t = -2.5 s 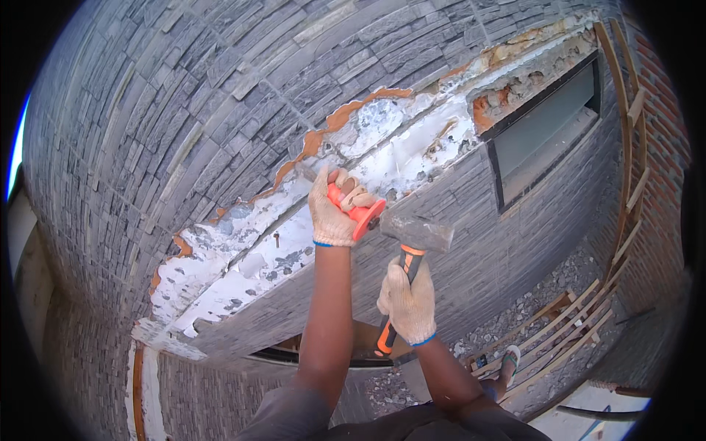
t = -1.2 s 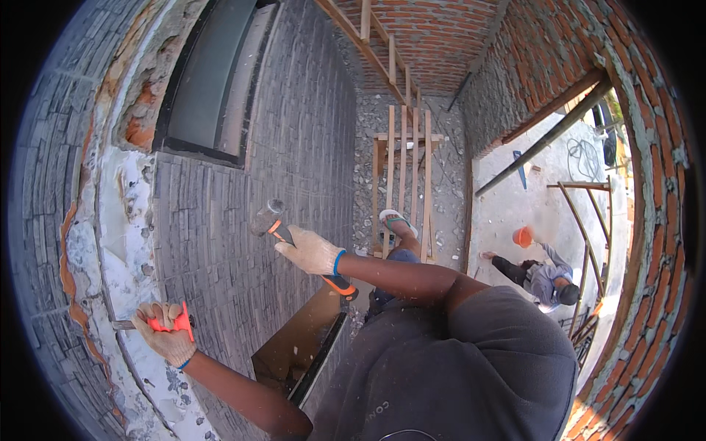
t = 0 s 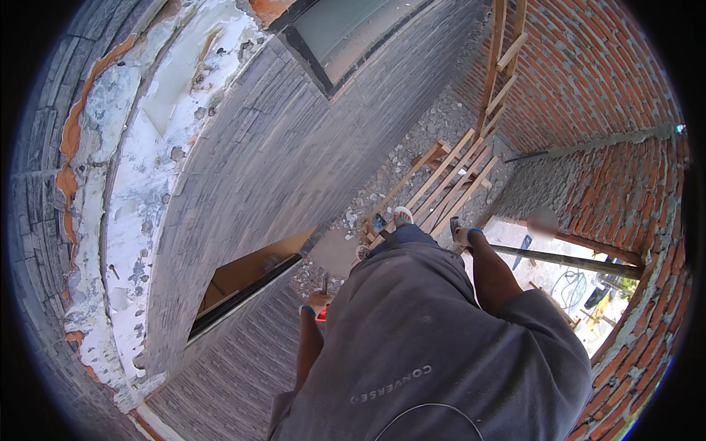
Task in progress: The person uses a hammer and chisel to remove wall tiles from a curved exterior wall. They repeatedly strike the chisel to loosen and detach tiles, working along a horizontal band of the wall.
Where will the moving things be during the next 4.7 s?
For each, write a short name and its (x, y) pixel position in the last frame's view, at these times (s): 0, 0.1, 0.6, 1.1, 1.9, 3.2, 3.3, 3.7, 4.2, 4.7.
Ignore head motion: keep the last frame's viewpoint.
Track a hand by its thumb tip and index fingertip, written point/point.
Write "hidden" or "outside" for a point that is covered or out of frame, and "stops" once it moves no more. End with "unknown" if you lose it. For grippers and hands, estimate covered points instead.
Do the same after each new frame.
steel chisel with orange hand guard: (322, 304) (328, 308) (302, 282) (316, 363) (350, 303) (127, 215) (129, 195) (117, 194) (269, 235) (351, 270)
club hammer with black and orange handle: (460, 236) (453, 224) (439, 193) (405, 215) (356, 245) (407, 236) (410, 234) (390, 208) hidden hidden
left hand: (333, 294)/(329, 298) (337, 296)/(333, 300) (311, 270)/(313, 268) (363, 402)/(377, 381) (373, 342)/(391, 303) (102, 202)/(128, 205) (102, 179)/(127, 186) (90, 175)/(115, 196) (251, 224)/(268, 222) (338, 268)/(344, 265)
right hand: (453, 232)/(459, 243) (448, 221)/(453, 233) (433, 198)/(441, 203) (438, 209)/(449, 210) (442, 212)/(450, 210) (398, 228)/(402, 233) (397, 221)/(400, 225) (382, 202)/(387, 206) (409, 220)/(421, 215) (437, 150)/(444, 141)

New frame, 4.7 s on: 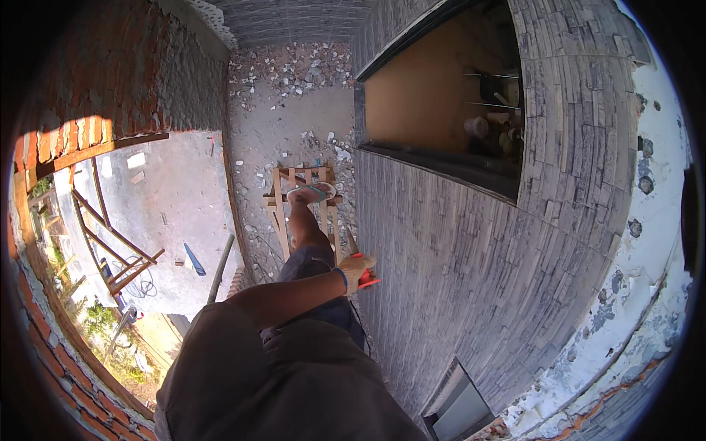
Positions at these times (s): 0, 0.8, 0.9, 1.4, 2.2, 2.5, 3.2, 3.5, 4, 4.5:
steel chisel with orange hand guard: (360, 265) (324, 286) (317, 290) (309, 294) (374, 295) (515, 399) (543, 420) (555, 415) stops
club hammer with black and orange handle: hidden (351, 322) (346, 321) (337, 321) (371, 318) (386, 357) (378, 372) (394, 376) (423, 401) (413, 435)
left hand: (374, 259)/(369, 261) (332, 274)/(331, 280) (322, 276)/(323, 284) (311, 280)/(314, 290) (395, 291)/(386, 297) (514, 408)/(506, 404) (550, 426)/(543, 423) (565, 418)/(554, 420) stops
right hand: (371, 366)/(372, 374) (342, 326)/(348, 331) (339, 327)/(344, 331) (327, 324)/(331, 330) (363, 319)/(358, 321) (388, 354)/(384, 352) (386, 369)/(381, 368) (397, 373)/(394, 373) (429, 399)/(428, 395) outside/(416, 423)

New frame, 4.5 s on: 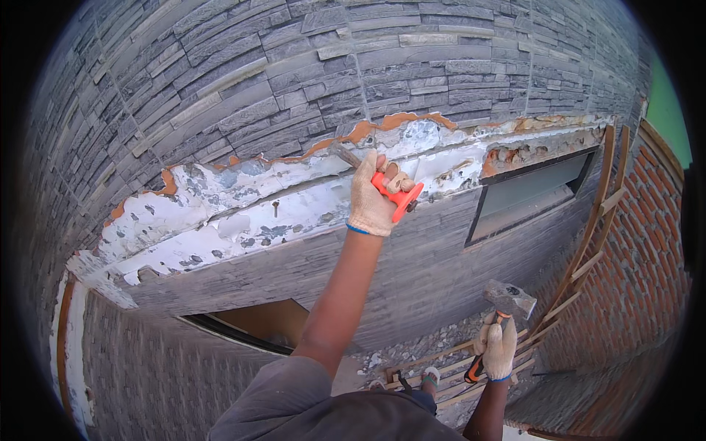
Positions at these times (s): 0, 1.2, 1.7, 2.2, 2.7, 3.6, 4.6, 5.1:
steel chisel with orange hand guard: (377, 180) (376, 173) (373, 173) (364, 162) (370, 167) (368, 172) (363, 171) (369, 168)
club hammer with black and orange handle: (498, 325) (464, 272) (420, 246) (434, 248) (464, 265) (593, 305) (427, 239) (539, 266)
left hand: (370, 147)/(377, 170) (365, 141)/(372, 164) (360, 142)/(367, 168) (353, 132)/(354, 155) (356, 134)/(356, 158) (358, 141)/(364, 166) (351, 142)/(359, 167) (360, 140)/(371, 155)
right hand: (499, 323)/(489, 321) (471, 253)/(459, 254) (412, 241)/(406, 249) (444, 241)/(436, 233) (459, 260)/(451, 263) (609, 314)/(601, 284) (449, 237)/(435, 249) (561, 260)/(541, 257)

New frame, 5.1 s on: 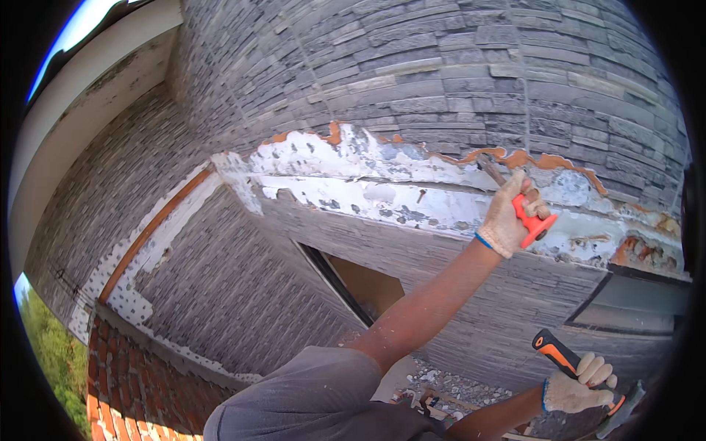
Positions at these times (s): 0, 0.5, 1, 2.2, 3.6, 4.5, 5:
steel chisel with orange hand guard: (515, 198) (515, 202) (507, 204) (497, 205) (497, 199) (483, 212) (485, 197)
club hammer with black and orange handle: (596, 386) (624, 398) (557, 323) (548, 317) (623, 390) (572, 357) (533, 358)
left hand: (517, 168)/(522, 186) (517, 171)/(522, 190) (509, 172)/(511, 194) (504, 172)/(499, 194) (497, 167)/(493, 190) (498, 192)/(494, 207) (495, 175)/(490, 189)

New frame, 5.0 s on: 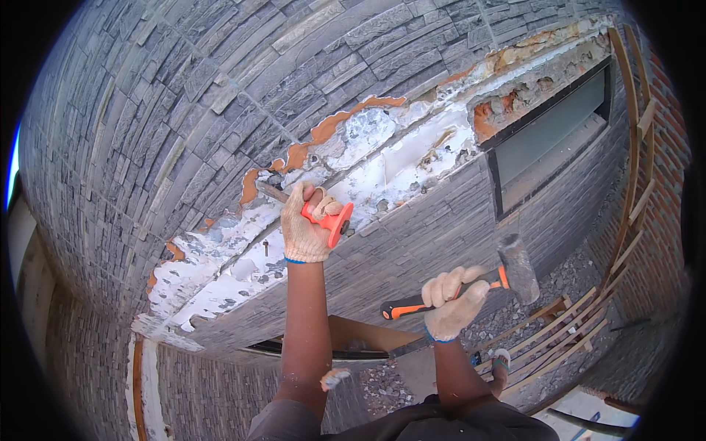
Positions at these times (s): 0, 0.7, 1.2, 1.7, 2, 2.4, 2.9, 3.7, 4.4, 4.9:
steel chisel with orange hand guard: (304, 208) (311, 207) (308, 199) (302, 205) (303, 199) (305, 189) (298, 191) (293, 211) (296, 205) (300, 220)
club hammer with black and orange handle: (477, 286) (381, 264) (586, 276) (555, 233) (413, 256) (545, 227) (429, 259) (460, 254) (476, 255) (519, 240)
left hand: (298, 183)/(302, 198) (295, 179)/(302, 198) (288, 174)/(298, 192) (282, 178)/(293, 200) (283, 177)/(294, 200) (282, 167)/(292, 189) (278, 164)/(283, 182) (271, 186)/(280, 203) (277, 180)/(286, 191) (282, 185)/(290, 197)
right hand: (471, 280)/(450, 277) (416, 265)/(405, 261) (598, 256)/(567, 235) (552, 234)/(537, 234) (507, 270)/(480, 259) (542, 229)/(529, 226) (424, 258)/(429, 250) (444, 254)/(438, 242) (485, 248)/(465, 232) (502, 250)/(492, 222)

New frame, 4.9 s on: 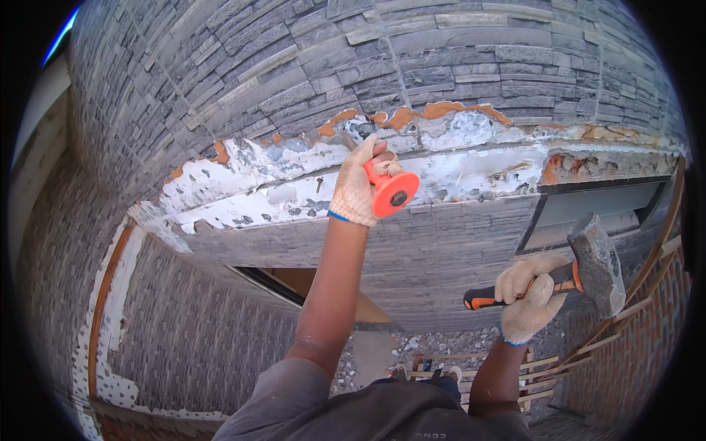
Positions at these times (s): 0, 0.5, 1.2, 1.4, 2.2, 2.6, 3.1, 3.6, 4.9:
steel chisel with orange hand guard: (374, 174) (375, 162) (383, 150) (381, 147) (383, 157) (361, 165) (372, 165) (364, 173) (354, 180)
club hammer with black and orange handle: (554, 281) (561, 297) (611, 313) (427, 236) (618, 303) (394, 282) (512, 298) (523, 273) (446, 277)
left hand: (371, 135)/(374, 150) (368, 127)/(371, 146) (372, 116)/(380, 123) (367, 114)/(375, 122) (371, 124)/(382, 129) (358, 129)/(355, 148) (361, 127)/(369, 137) (363, 136)/(372, 145) (360, 148)/(366, 157)
right hand: (542, 282)/(539, 257) (551, 292)/(546, 274) (630, 319)/(628, 291) (438, 249)/(439, 234) (653, 333)/(644, 303) (389, 290)/(398, 279) (508, 296)/(497, 257) (518, 270)/(507, 259) (436, 271)/(439, 261)

